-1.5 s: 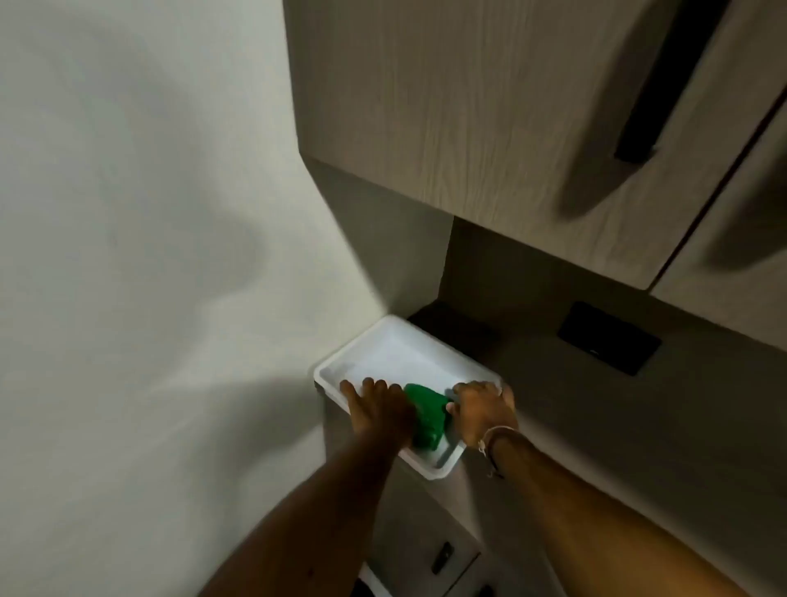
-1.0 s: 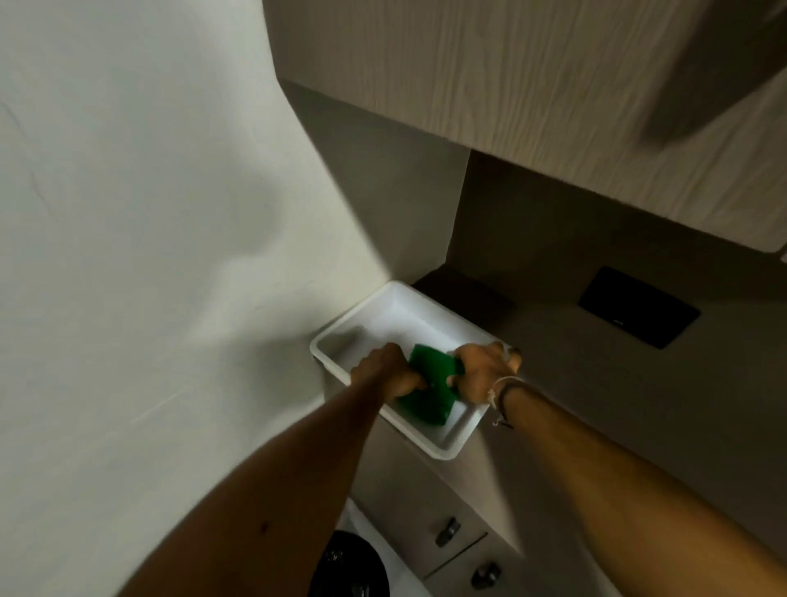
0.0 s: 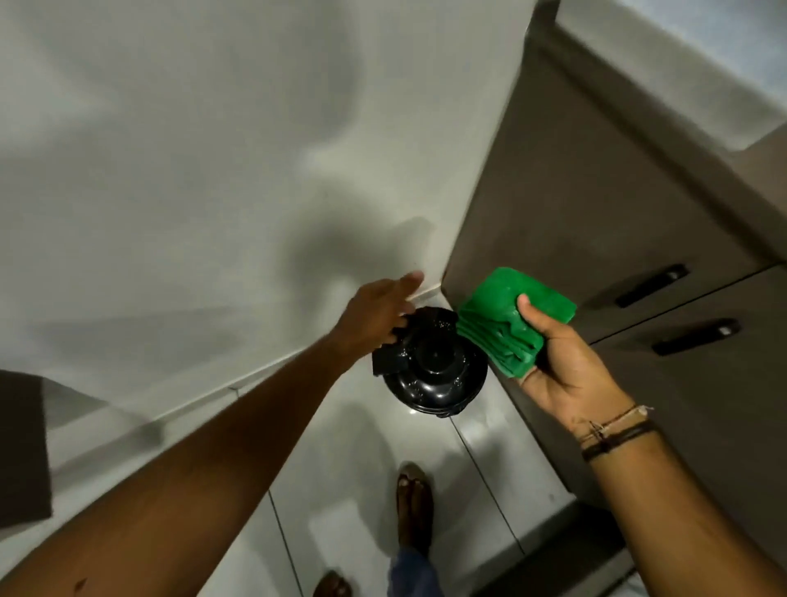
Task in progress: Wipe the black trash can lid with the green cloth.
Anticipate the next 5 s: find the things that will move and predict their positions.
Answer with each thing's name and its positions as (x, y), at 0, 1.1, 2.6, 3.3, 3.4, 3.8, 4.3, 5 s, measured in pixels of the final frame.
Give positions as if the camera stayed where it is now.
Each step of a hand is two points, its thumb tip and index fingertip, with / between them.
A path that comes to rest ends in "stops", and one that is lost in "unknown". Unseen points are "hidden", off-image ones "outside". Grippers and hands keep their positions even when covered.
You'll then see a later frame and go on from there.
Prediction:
folded green cloth: (510, 320) (450, 324) (393, 338) (422, 317) (439, 315) (450, 342) (433, 396) (436, 384)
left hand: (427, 272)/(422, 298) (427, 410)/(378, 356) (423, 412)/(374, 356) (422, 411)/(378, 353) stops
right hand: (513, 302)/(489, 297) (439, 328)/(454, 310) (402, 340)/(386, 335) (431, 321)/(416, 313) (442, 323)/(431, 308) (440, 354)/(444, 328) (440, 414)/(425, 384) (434, 398)/(432, 372)

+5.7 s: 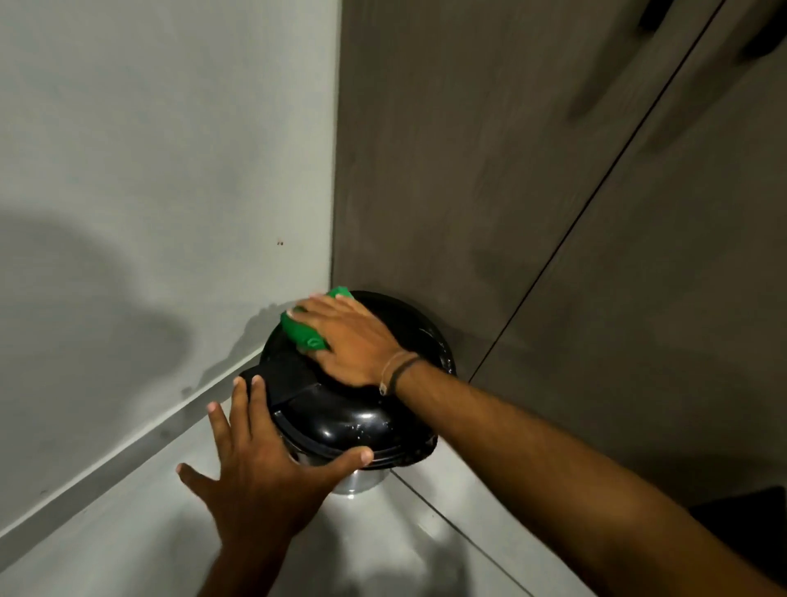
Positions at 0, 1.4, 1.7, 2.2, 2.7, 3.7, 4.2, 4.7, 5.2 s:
folded green cloth: (307, 327) (427, 335) (406, 291) (433, 384) (400, 346) (303, 400) (363, 423) (436, 427) (462, 401)
right hand: (308, 348)/(294, 306) (412, 342)/(424, 316) (395, 295)/(401, 304) (413, 403)/(442, 373) (409, 370)/(397, 325) (308, 428)/(275, 389) (382, 447)/(331, 429) (454, 445)/(406, 430) (465, 417)/(445, 373)

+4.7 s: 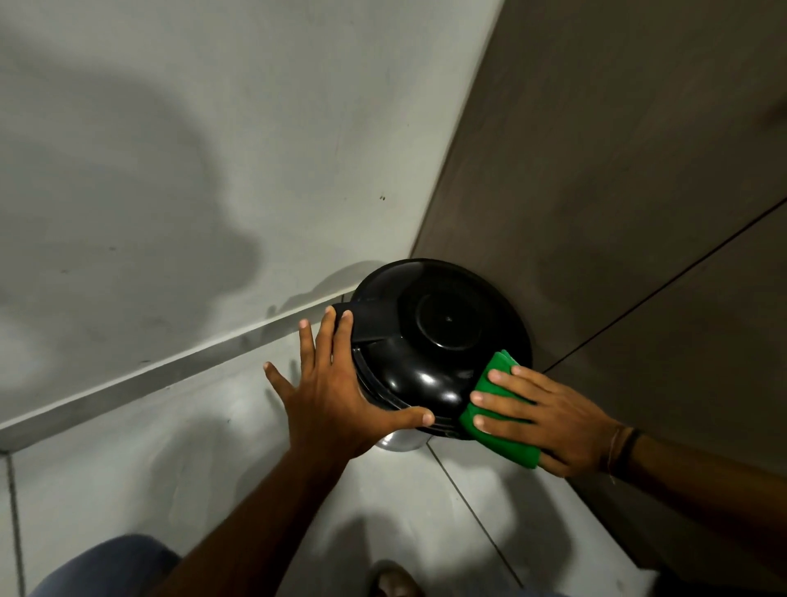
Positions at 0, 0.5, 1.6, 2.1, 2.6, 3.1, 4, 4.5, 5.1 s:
folded green cloth: (499, 412) (530, 397) (373, 284) (379, 280) (372, 301) (446, 307) (395, 289) (511, 363) (491, 422)
right hand: (511, 435)/(470, 405) (528, 413)/(519, 364) (367, 295)/(356, 289) (369, 290)/(364, 285) (367, 312)/(350, 287) (431, 320)/(429, 281) (387, 297)/(382, 270) (500, 371)/(511, 333) (491, 448)/(475, 397)

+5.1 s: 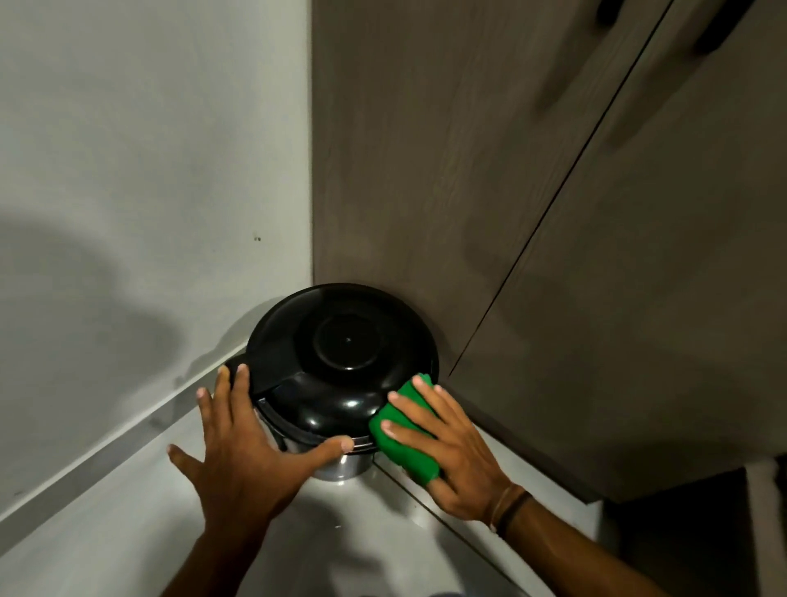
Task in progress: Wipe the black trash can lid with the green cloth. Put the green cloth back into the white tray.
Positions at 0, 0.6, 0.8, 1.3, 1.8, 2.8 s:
folded green cloth: (405, 431) (438, 343) (421, 314) (418, 413) (407, 444) outside
left hand: (353, 441)/(248, 368) (355, 443)/(252, 367) (355, 441)/(251, 366) (354, 442)/(246, 367) (353, 424)/(228, 359) outside
right hand: (411, 455)/(383, 412) (442, 357)/(433, 332) (435, 329)/(415, 312) (428, 414)/(413, 400) (398, 425)/(387, 412) outside

